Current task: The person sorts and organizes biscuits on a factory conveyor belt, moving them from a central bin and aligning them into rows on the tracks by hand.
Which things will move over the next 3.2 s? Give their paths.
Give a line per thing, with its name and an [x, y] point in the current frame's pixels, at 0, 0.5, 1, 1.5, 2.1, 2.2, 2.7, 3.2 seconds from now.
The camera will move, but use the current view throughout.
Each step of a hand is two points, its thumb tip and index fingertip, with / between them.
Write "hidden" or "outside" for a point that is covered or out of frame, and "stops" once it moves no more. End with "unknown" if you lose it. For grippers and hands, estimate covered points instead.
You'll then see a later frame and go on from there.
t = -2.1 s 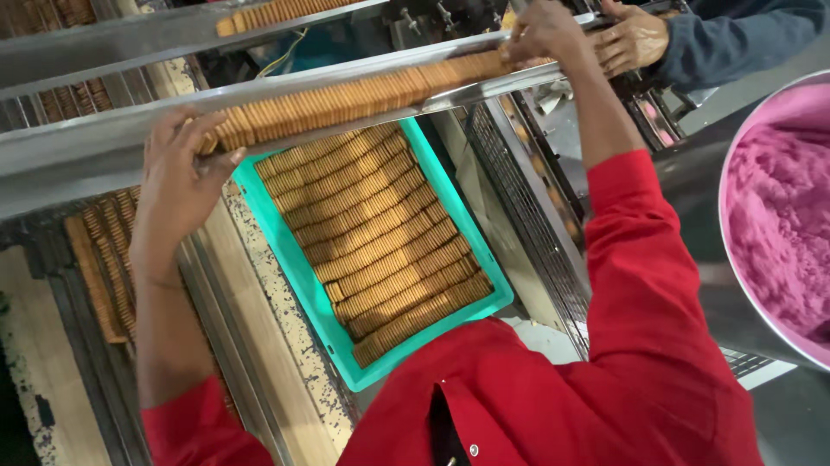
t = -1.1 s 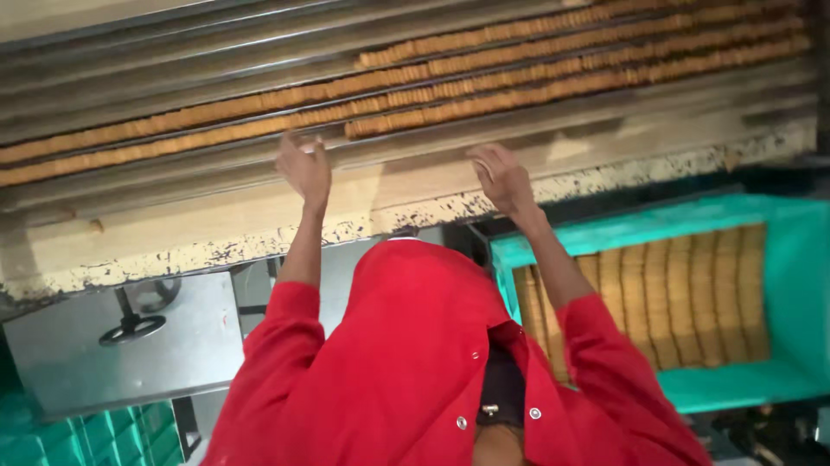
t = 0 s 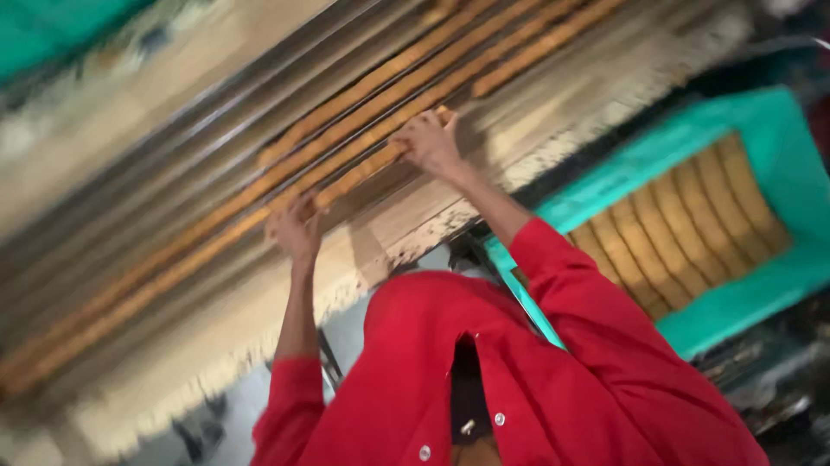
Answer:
row of golden biscuits: [363, 170] outside outside outside hidden hidden hidden hidden
row of golden biscuits: hidden hidden hidden hidden [488, 91] [488, 91] [451, 98] [442, 108]
left hand: [330, 206]/[314, 189] [817, 74]/outside outside outside [474, 218]/[473, 206] [437, 219]/[435, 208] [377, 160]/[355, 165] [381, 148]/[371, 158]
right hand: [397, 161]/[390, 139] outside outside outside [612, 215]/[612, 209] [524, 197]/[519, 191] [489, 83]/[485, 66] [500, 84]/[496, 71]

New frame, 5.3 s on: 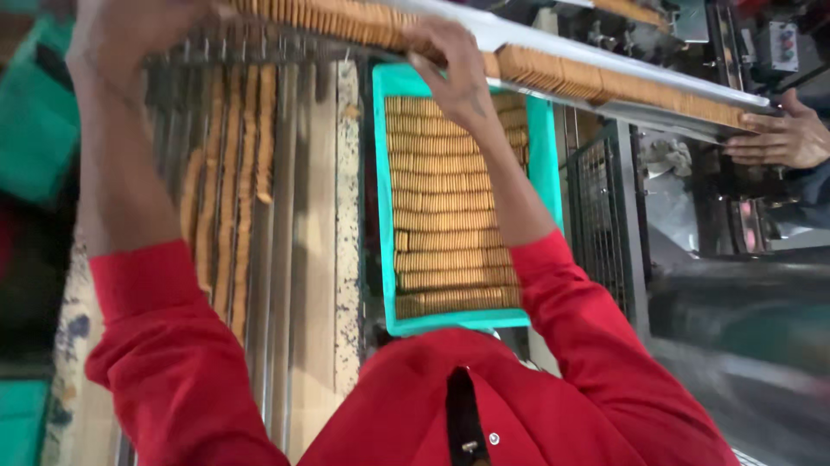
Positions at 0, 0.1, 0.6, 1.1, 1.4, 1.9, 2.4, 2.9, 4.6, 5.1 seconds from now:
row of golden biscuits: [318, 16] [323, 3] [401, 30] [426, 51] stops
row of golden biscuits: hidden hidden hidden hidden hidden hidden hidden [129, 218] [235, 71] [349, 4]
right hand: [423, 60]/[423, 25] [456, 57]/[445, 24] [553, 61]/[551, 39] [526, 139]/[518, 133] [381, 244]/[371, 244] [262, 342]/[252, 348] [249, 295]/[240, 302] [188, 159]/[189, 127] [380, 112]/[390, 80] [479, 47]/[472, 14]

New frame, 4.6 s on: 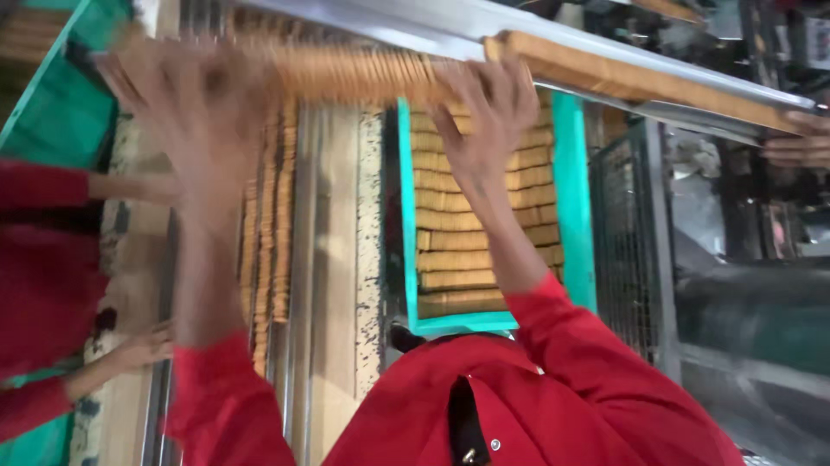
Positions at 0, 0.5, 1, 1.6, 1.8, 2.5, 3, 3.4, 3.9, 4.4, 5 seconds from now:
row of golden biscuits: [324, 74] [416, 3] hidden hidden hidden [561, 23] stops
row of golden biscuits: [473, 302] [473, 302] [473, 302] [500, 305] [493, 307] [487, 303] [492, 300] [472, 200] outside [337, 8] [337, 8]
right hand: [425, 111]/[439, 78] [521, 44]/[517, 11] [588, 116]/[574, 110] [574, 271]/[566, 258] [562, 292]/[553, 286] [518, 303]/[525, 287] [524, 311]/[527, 291] [507, 223]/[522, 199] [323, 17]/outside [529, 76]/[528, 52] [529, 109]/[542, 91]

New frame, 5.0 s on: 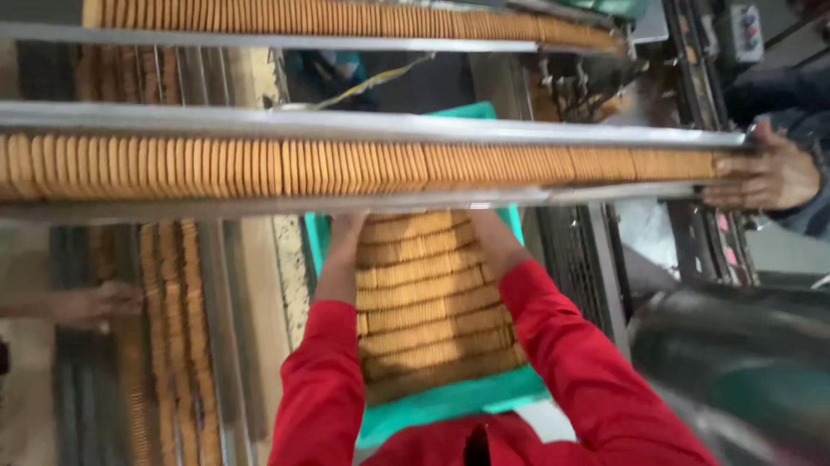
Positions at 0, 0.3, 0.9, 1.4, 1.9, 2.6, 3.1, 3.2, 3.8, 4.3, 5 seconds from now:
left hand: [373, 179]/[351, 158] [381, 181]/[362, 160] [372, 178]/[353, 158] [365, 179]/[348, 157] [354, 179]/[338, 156] [351, 168]/[339, 148] [366, 185]/[355, 167] [368, 185]/[357, 168] [347, 186]/[337, 169] [332, 188]/[324, 173] [360, 185]/[353, 172]
right hand: [450, 167]/[460, 145] [452, 176]/[462, 155] [445, 173]/[455, 154] [440, 166]/[450, 148] [438, 168]/[448, 151] [445, 166]/[455, 149] [446, 174]/[454, 157] stops

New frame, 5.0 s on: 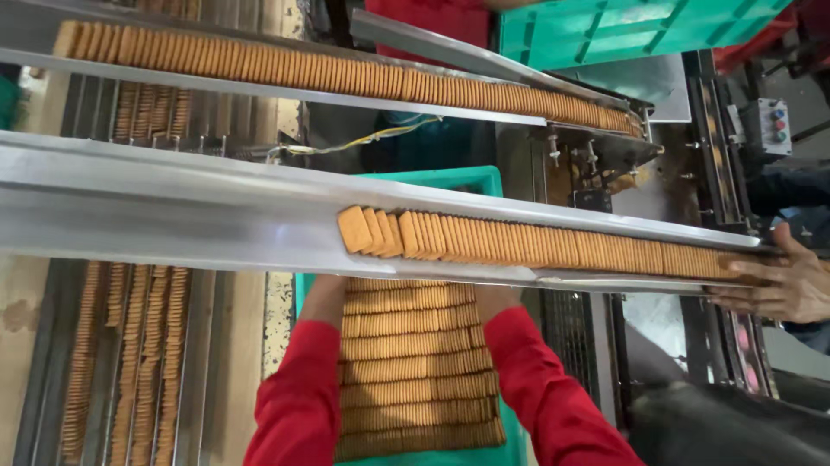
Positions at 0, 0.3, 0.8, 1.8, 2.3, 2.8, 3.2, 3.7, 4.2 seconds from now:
row of golden biscuits: hidden hidden hidden [312, 196] [381, 231] [385, 231] [416, 239] [443, 240] [470, 240]
right hand: [450, 237]/[459, 221] [448, 235]/[456, 219] [442, 233]/[450, 218] [368, 198]/[382, 187] [559, 245]/[562, 231] [556, 245]/[552, 227] [580, 242]/[580, 216] [598, 246]/[602, 232] [618, 243]/[631, 232]

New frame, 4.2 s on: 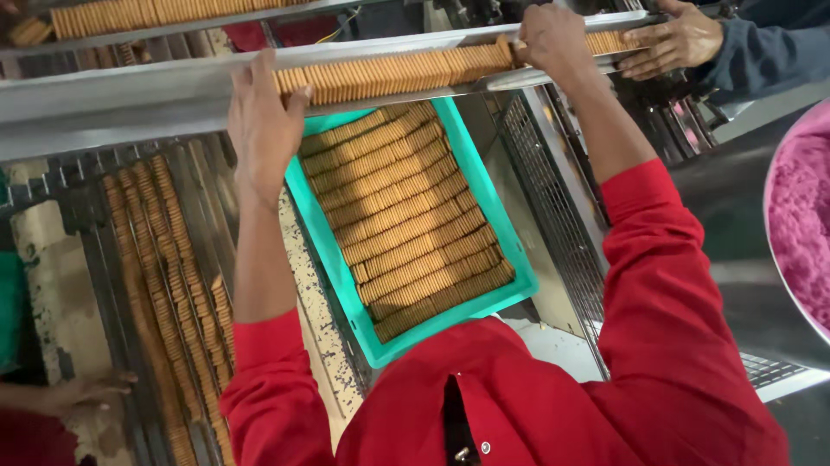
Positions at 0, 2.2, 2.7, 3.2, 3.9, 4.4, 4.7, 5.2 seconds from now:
row of golden biscuits: [399, 73] hidden hidden hidden hidden hidden hidden [583, 40]
row of golden biscuits: hidden hidden hidden hidden outside outside outside [256, 230]
left hand: [306, 88]/[269, 49] outside outside outside outside outside outside [220, 268]/[204, 257]
right hand: [524, 49]/[530, 36] [239, 394]/[221, 394] outside outside outside/[225, 457] [257, 443]/[252, 425] outside/[275, 454] [344, 214]/[330, 187]

